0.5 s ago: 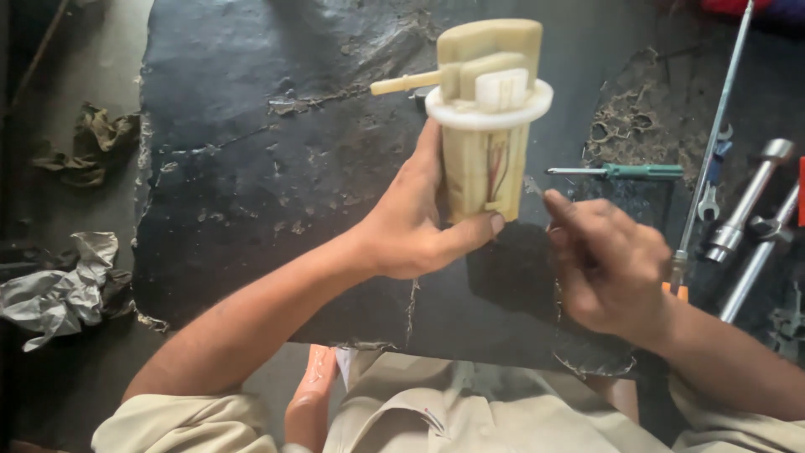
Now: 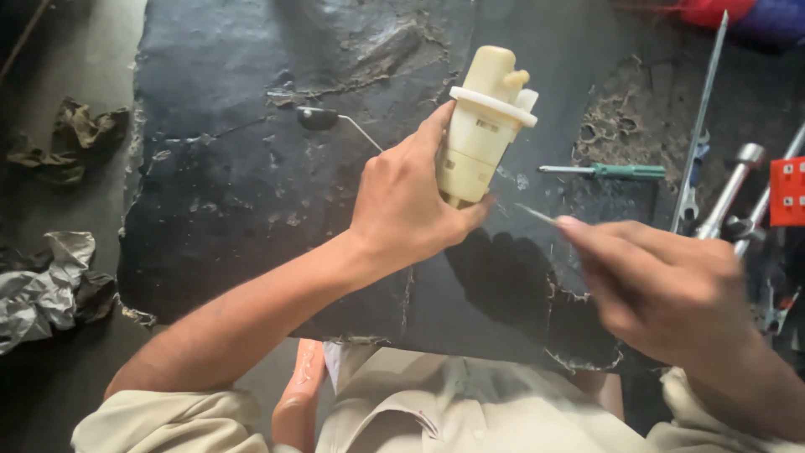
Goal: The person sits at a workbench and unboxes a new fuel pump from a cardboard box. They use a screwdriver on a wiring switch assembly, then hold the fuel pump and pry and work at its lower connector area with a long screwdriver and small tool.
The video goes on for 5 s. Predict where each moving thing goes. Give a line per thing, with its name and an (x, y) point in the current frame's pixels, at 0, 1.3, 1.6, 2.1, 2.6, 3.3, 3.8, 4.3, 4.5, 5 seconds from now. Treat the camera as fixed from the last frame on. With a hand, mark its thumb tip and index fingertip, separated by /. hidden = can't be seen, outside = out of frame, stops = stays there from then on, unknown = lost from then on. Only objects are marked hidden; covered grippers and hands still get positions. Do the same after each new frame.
cream plastic fuel pump with float arm: (484, 128) (493, 148) (492, 148) (503, 149) (512, 150) (488, 135) (530, 177) (540, 171) (534, 167) (525, 159)
small red-handled screwdriver: (551, 220) (518, 206) (516, 207) (529, 211) (530, 204) (548, 194) (545, 212) (541, 228) (539, 224) (519, 223)
left hand: (488, 201)/(454, 98) (480, 210)/(460, 122) (477, 210)/(460, 122) (477, 206)/(468, 136) (496, 231)/(483, 198) (471, 200)/(410, 142) (445, 275)/(417, 235) (486, 238)/(528, 160) (481, 223)/(512, 160) (470, 217)/(506, 154)
right hand: (593, 245)/(576, 213) (560, 248)/(530, 208) (554, 248)/(526, 211) (563, 245)/(538, 212) (563, 240)/(539, 206) (573, 234)/(558, 201) (572, 252)/(546, 208) (567, 266)/(553, 230) (562, 268)/(548, 228) (532, 279)/(524, 226)

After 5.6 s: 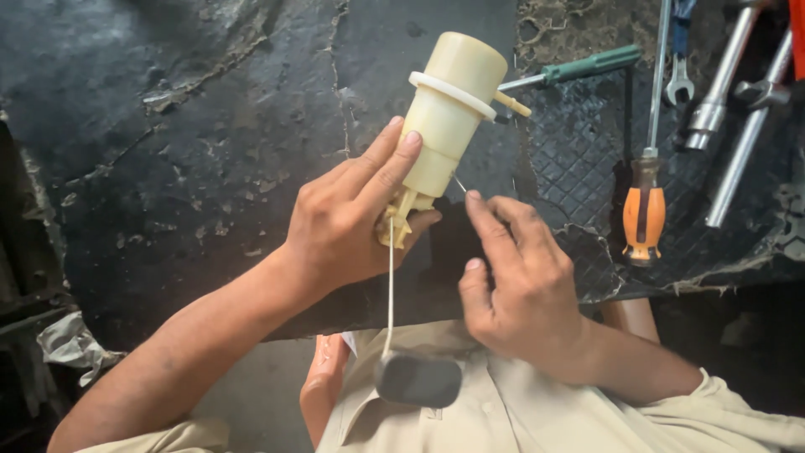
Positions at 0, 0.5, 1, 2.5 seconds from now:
small red-handled screwdriver: (465, 191) (458, 197) (448, 191) (421, 254)
left hand: (426, 216)/(413, 132) (411, 207)/(402, 128) (407, 200)/(399, 132) (433, 230)/(404, 126)
right hand: (481, 258)/(477, 196) (481, 246)/(464, 201) (471, 230)/(454, 196) (445, 218)/(433, 180)

